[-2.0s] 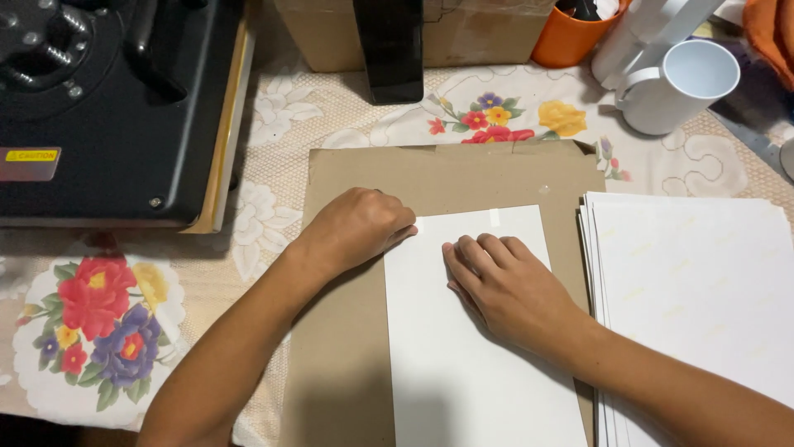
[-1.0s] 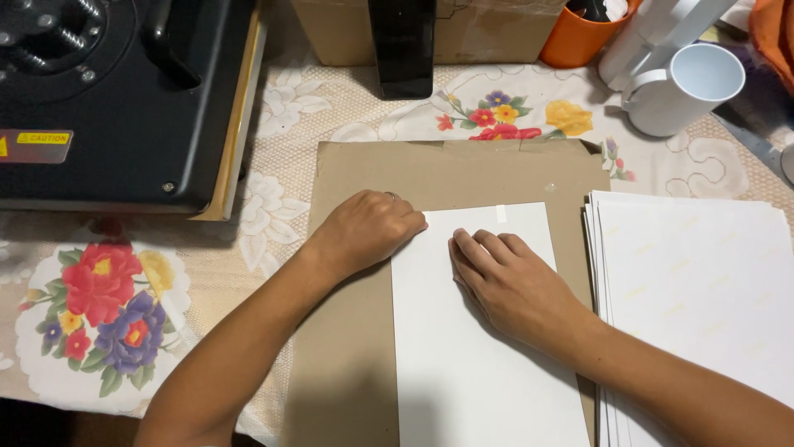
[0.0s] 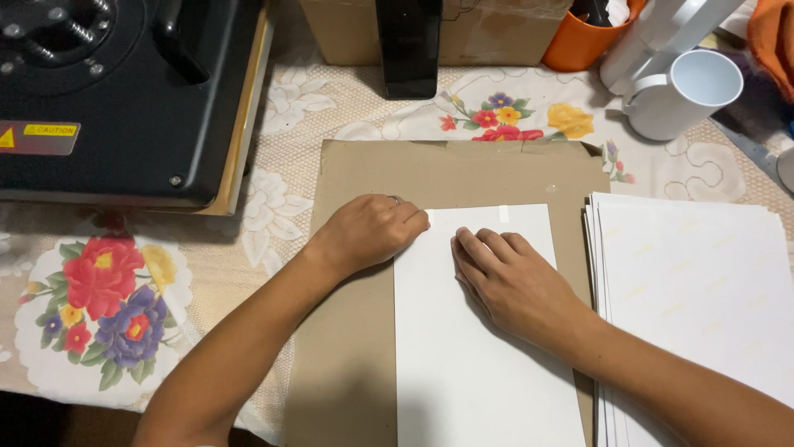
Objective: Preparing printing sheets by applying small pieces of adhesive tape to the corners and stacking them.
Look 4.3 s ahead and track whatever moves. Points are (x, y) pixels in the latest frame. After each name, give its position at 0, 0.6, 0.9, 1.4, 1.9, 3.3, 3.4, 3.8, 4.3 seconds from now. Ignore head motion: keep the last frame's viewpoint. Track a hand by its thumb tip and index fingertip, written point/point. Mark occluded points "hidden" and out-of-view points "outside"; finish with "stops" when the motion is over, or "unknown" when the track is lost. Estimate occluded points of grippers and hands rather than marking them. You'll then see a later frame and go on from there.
left hand: (415, 210)/(409, 226) (415, 215)/(411, 227) (412, 210)/(409, 225) (414, 216)/(410, 229) (415, 215)/(412, 225) (414, 213)/(412, 229) (417, 209)/(414, 225) (416, 217)/(418, 228) (425, 215)/(426, 224)

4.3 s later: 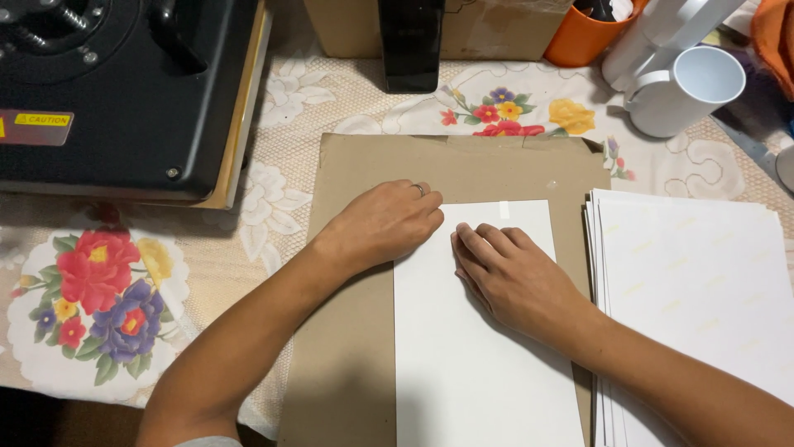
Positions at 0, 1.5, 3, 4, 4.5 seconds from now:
left hand: (424, 211)/(425, 221) (424, 208)/(426, 212) (425, 200)/(422, 209) (423, 191)/(421, 206) (423, 187)/(422, 201)

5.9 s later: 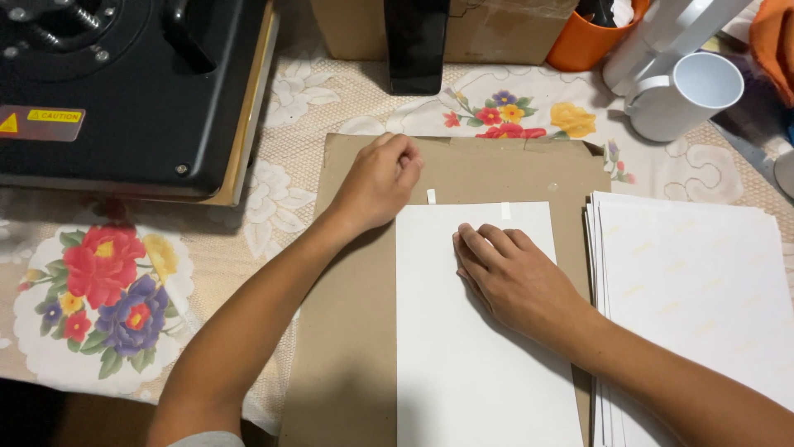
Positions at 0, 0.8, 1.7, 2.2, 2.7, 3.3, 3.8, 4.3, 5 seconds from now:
left hand: (414, 163)/(416, 168) (494, 212)/(485, 215) (493, 205)/(484, 217) (494, 206)/(486, 220) (490, 202)/(484, 217) (492, 204)/(485, 222) (494, 207)/(489, 220) (497, 211)/(487, 224) (505, 213)/(502, 216)

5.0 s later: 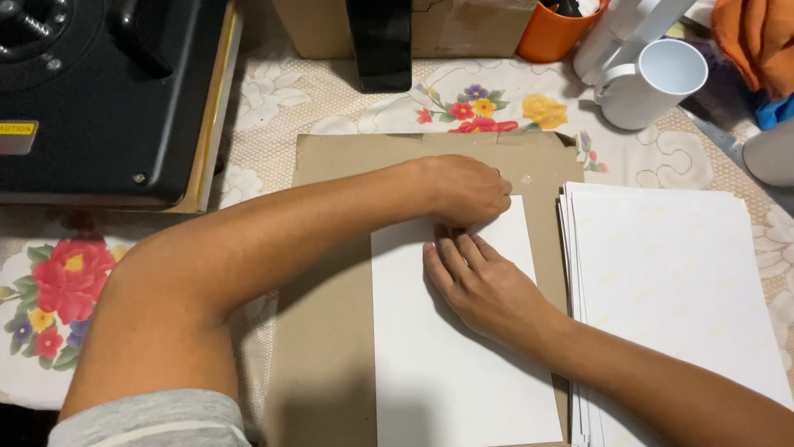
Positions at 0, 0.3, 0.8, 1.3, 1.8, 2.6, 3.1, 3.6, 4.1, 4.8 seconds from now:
left hand: (482, 208)/(479, 210) (476, 210)/(477, 207) (470, 204)/(472, 206) (477, 204)/(472, 207) (482, 199)/(474, 205) (476, 192)/(472, 197) (475, 185)/(472, 192) (475, 179)/(472, 188) (473, 178)/(471, 183) (471, 257)/(459, 237)
right hand: (448, 279)/(431, 252) (452, 277)/(429, 251) (455, 277)/(428, 252) (460, 273)/(423, 248) (460, 274)/(423, 249) (461, 275)/(424, 248) (463, 274)/(423, 246) (463, 275)/(422, 245) (462, 276)/(422, 245) (463, 267)/(436, 246)

